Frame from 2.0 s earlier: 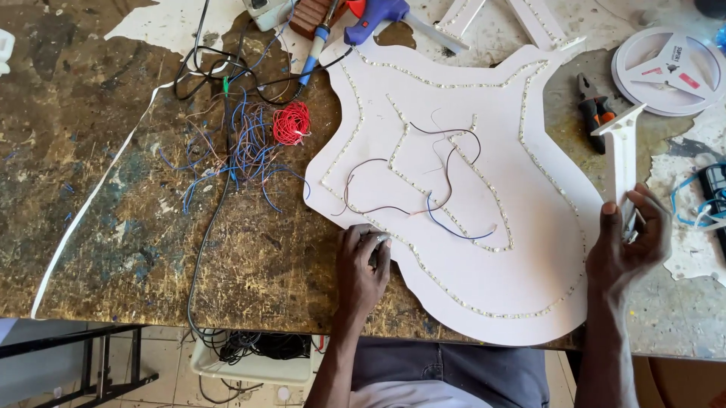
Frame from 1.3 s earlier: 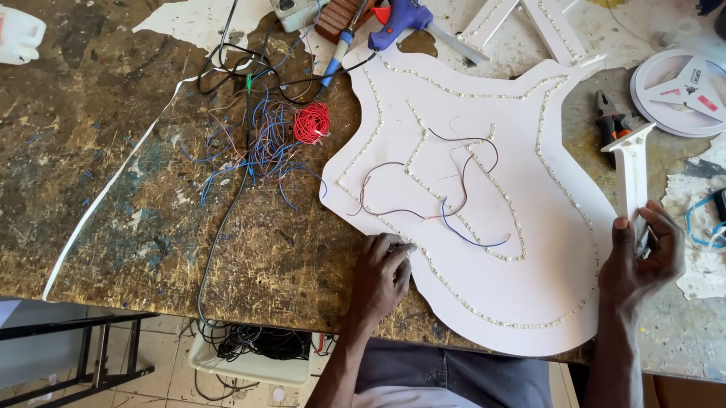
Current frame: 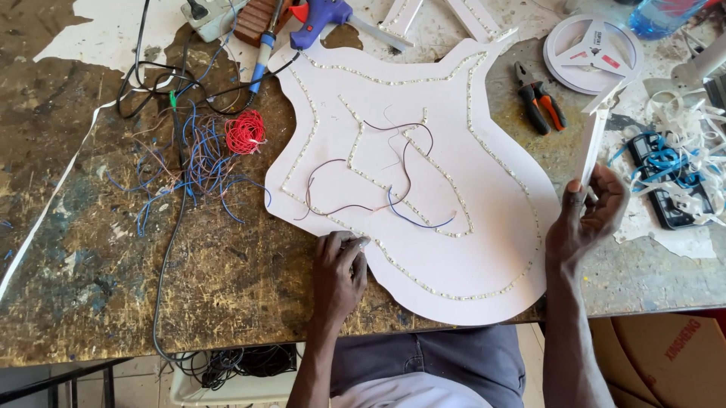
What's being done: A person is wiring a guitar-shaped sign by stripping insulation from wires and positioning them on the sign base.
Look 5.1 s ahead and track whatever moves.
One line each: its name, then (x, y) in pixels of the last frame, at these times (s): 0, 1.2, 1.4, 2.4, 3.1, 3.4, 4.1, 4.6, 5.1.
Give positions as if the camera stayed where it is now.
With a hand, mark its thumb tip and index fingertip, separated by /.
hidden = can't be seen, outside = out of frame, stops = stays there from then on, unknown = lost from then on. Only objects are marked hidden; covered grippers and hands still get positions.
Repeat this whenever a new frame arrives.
white letter I with LED strip: (590, 147) (573, 145) (596, 146) (596, 140) (587, 142) (583, 142) (575, 143) (569, 143) (567, 143)
left hand: (361, 252)/(368, 238) (359, 251)/(366, 237) (360, 247)/(366, 236) (492, 300)/(514, 284) (489, 298)/(509, 288) stops
right hand: (579, 183)/(599, 171) (563, 183)/(586, 172) (582, 183)/(604, 173) (584, 179)/(599, 171) (576, 180)/(592, 171) (573, 179)/(589, 170) (567, 178)/(582, 170) (562, 177)/(577, 170) (559, 178)/(575, 170)

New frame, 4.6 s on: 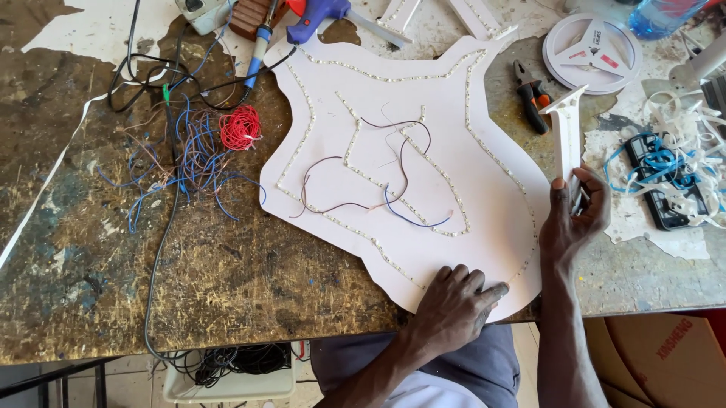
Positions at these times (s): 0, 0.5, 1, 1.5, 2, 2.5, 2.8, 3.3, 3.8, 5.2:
white letter I with LED strip: (568, 145) (566, 146) (564, 144) (563, 146) (561, 147) (558, 147) (525, 151) (505, 160) (502, 159) (538, 148)
left hand: (489, 301)/(506, 287) (489, 300)/(503, 286) (472, 262)/(468, 230) (474, 259)/(470, 233) (475, 260)/(469, 233) (474, 260)/(469, 233) (471, 264)/(470, 239) (468, 262)/(466, 256) (466, 262)/(466, 255) (463, 258)/(463, 252)
right hand: (561, 180)/(576, 173) (558, 181)/(574, 172) (556, 178)/(574, 171) (557, 176)/(572, 174) (558, 178)/(573, 174) (554, 179)/(571, 175) (532, 188)/(544, 177) (513, 191)/(525, 177) (513, 191)/(522, 175) (539, 181)/(552, 174)

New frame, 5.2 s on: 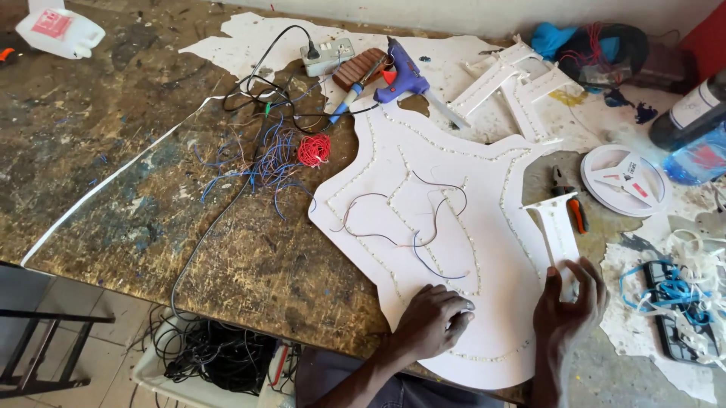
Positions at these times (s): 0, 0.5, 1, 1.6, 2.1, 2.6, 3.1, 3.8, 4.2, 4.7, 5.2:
white letter I with LED strip: (559, 241) (522, 239) (530, 246) (529, 254) stops
orange and black pliers: (568, 197) (568, 197) (568, 197) (572, 203) (514, 291) (486, 283) (487, 283) (465, 267) (464, 277) (456, 292) (501, 295)
short blue wire: (431, 270) (431, 270) (431, 270) (431, 270) (434, 248) (427, 333) (443, 285) (440, 243) (440, 245) (449, 251) (449, 261)
short blue wire: (310, 195) (310, 195) (310, 195) (310, 195) (310, 195) (310, 195) (310, 195) (313, 206) (344, 228) (421, 276) (472, 263)
left hand: (469, 315)/(470, 312) (471, 311)/(472, 310) (428, 244)/(423, 230) (417, 245)/(419, 240) (428, 250)/(430, 252) (444, 284)/(445, 281) (429, 286)/(436, 287) (318, 212)/(314, 207) (328, 233)/(330, 228) (409, 261)/(412, 260) (448, 312)/(451, 311)
right hand: (554, 269)/(567, 266) (524, 266)/(530, 255) (557, 257)/(561, 248) (563, 212)/(580, 200) (495, 295)/(498, 272) (452, 285)/(466, 266) (461, 286)/(474, 265) (449, 266)/(458, 249) (443, 276)/(454, 256) (434, 300)/(435, 283) (477, 293)/(486, 277)

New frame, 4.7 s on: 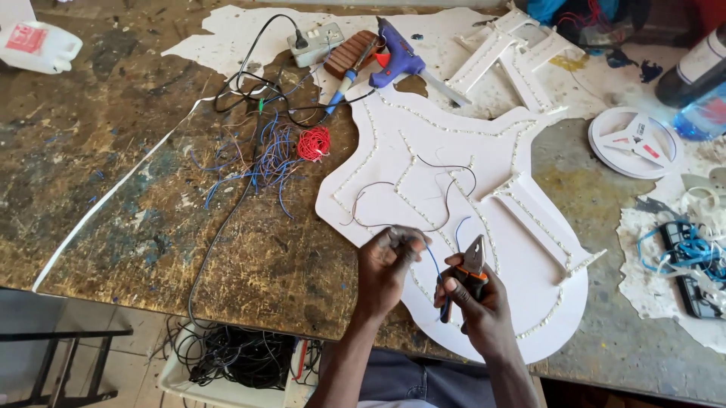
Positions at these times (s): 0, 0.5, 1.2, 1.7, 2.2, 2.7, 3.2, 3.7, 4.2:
orange and black pliers: (470, 271) (516, 269) (551, 275) (590, 301) (563, 290) (507, 287) (509, 282) (477, 273) (472, 277)
short blue wire: (458, 230) (459, 240) (462, 252) (462, 252) (456, 242) (472, 276) (428, 237) (421, 251) (426, 238)
short blue wire: (433, 258) (483, 240) (528, 239) (565, 256) (529, 245) stops
left hand: (420, 244)/(423, 243) (464, 292)/(466, 289) (414, 263)/(416, 249) (417, 273)/(422, 277) (476, 272)/(475, 268) (462, 279)/(464, 279) (424, 251)/(430, 253) (457, 268)/(461, 259) (457, 276)/(460, 271)
right hand: (448, 281)/(447, 264) (491, 270)/(498, 253) (527, 266)/(537, 254) (562, 292)/(578, 281) (540, 290)/(540, 274) (483, 281)/(487, 269) (485, 287)/(480, 263) (459, 292)/(456, 276) (457, 287)/(464, 292)

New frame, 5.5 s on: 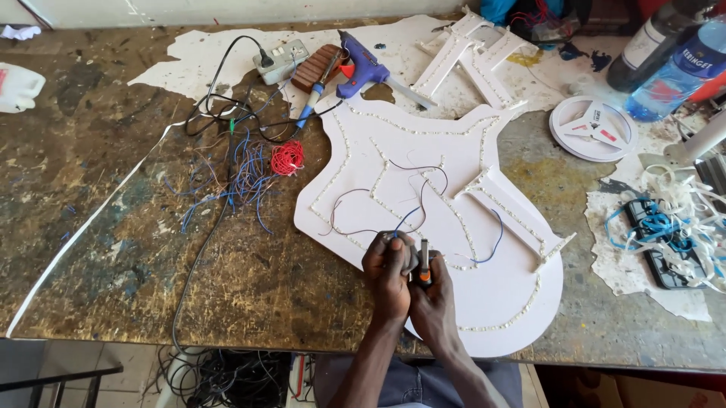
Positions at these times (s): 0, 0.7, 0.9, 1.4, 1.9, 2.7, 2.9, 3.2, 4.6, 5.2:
orange and black pliers: (424, 267) (512, 258) (547, 266) (551, 283) (521, 281) (540, 266) (543, 265) (523, 272) (516, 286) (452, 271)
short blue wire: (402, 222) (379, 201) (385, 201) (408, 203) (448, 220) (482, 239) (482, 234) (463, 250) (458, 253) (458, 253)
short dark brown wire: (358, 231) (358, 231) (358, 231) (358, 231) (358, 231) (358, 231) (358, 231) (358, 231) (383, 243) (429, 269)
left hand: (397, 242)/(411, 251) (386, 223)/(393, 241) (392, 223)/(398, 242) (410, 228)/(418, 235) (440, 239)/(451, 249) (466, 250)/(478, 256) (467, 245)/(478, 250) (457, 255)/(457, 246) (386, 233)/(392, 225) (438, 276)/(439, 273)
right hand: (416, 284)/(421, 282) (489, 261)/(502, 235) (527, 259)/(531, 234) (535, 273)/(541, 248) (491, 279)/(489, 259) (514, 267)/(525, 250) (515, 268)/(528, 247) (501, 275)/(504, 259) (489, 286)/(496, 272) (444, 264)/(438, 258)

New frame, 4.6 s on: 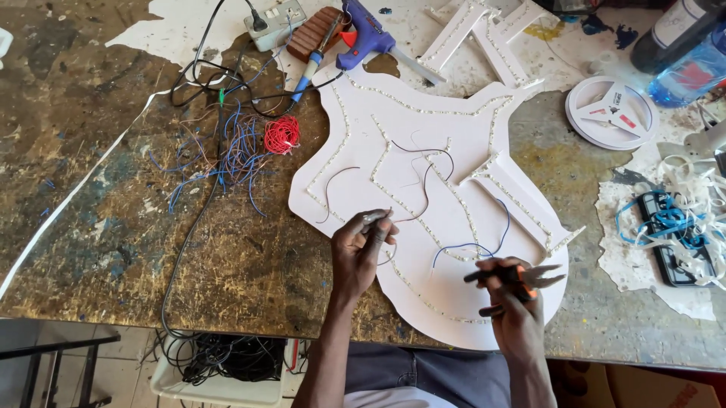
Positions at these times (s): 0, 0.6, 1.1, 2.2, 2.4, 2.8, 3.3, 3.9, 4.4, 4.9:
orange and black pliers: (521, 281) (457, 269) (457, 274) (450, 263) (487, 267) (610, 277) (578, 275) (529, 290) (579, 301) (553, 276)
short dark brown wire: (383, 236) (433, 270) (432, 279) (420, 232) (357, 208) (378, 207) (469, 226) (548, 273) (569, 242) (544, 258)
left hand: (386, 225)/(393, 217) (443, 278)/(444, 274) (441, 281)/(443, 278) (432, 237)/(441, 251) (390, 208)/(395, 235) (408, 213)/(418, 229) (474, 241)/(447, 268) (539, 285)/(545, 286) (566, 244)/(547, 266) (529, 269)/(513, 283)
right hand: (493, 280)/(500, 266) (449, 261)/(442, 255) (448, 258)/(453, 252) (424, 262)/(433, 264) (485, 248)/(488, 263) (636, 256)/(605, 226) (563, 293)/(572, 240) (502, 298)/(520, 264) (551, 312)/(572, 265) (539, 272)/(567, 243)

